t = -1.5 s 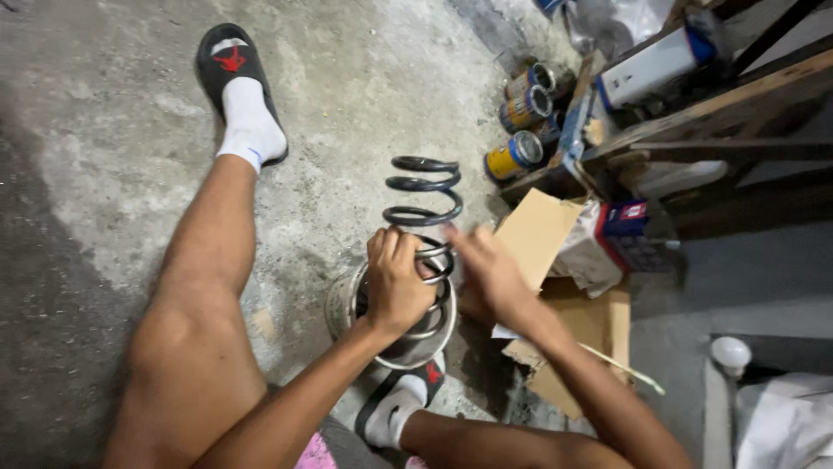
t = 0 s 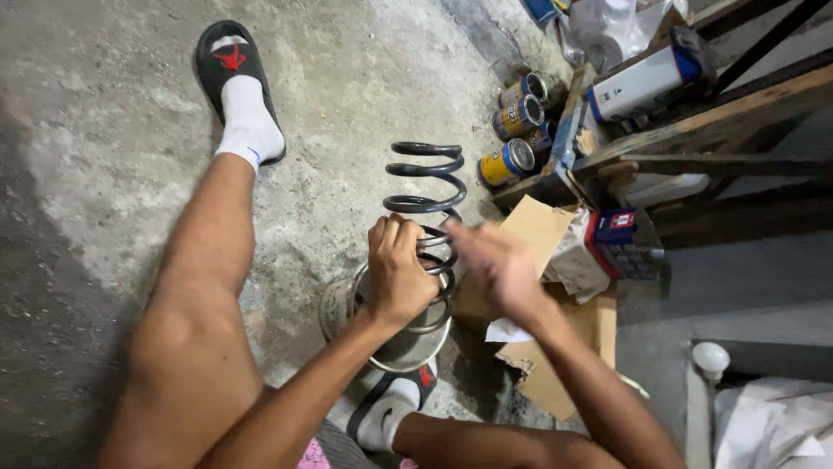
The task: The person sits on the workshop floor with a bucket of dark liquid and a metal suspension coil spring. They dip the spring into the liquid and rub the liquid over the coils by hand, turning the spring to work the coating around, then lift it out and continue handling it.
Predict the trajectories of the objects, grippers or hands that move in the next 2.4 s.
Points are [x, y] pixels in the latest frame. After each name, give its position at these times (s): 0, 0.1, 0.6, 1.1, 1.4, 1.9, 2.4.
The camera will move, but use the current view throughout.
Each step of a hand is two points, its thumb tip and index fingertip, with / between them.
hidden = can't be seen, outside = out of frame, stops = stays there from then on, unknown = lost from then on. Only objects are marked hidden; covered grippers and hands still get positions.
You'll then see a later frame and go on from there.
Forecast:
black metal coil spring: [424, 237] [423, 237] [425, 232] [424, 227] [438, 239] [450, 265] [428, 270]
small dark piece of sandpaper: hidden hidden [451, 223] [480, 196] [523, 203] [535, 236] [542, 203]
left hand: [430, 257]/[421, 242] [429, 256]/[421, 240] [421, 252]/[416, 233] [421, 245]/[412, 227] [426, 258]/[418, 234] [419, 284]/[440, 242] [420, 266]/[433, 244]
right hand: [462, 245]/[450, 221] [469, 247]/[453, 222] [469, 246]/[454, 218] [492, 220]/[485, 198] [527, 210]/[525, 191] [550, 232]/[550, 224] [550, 204]/[548, 201]

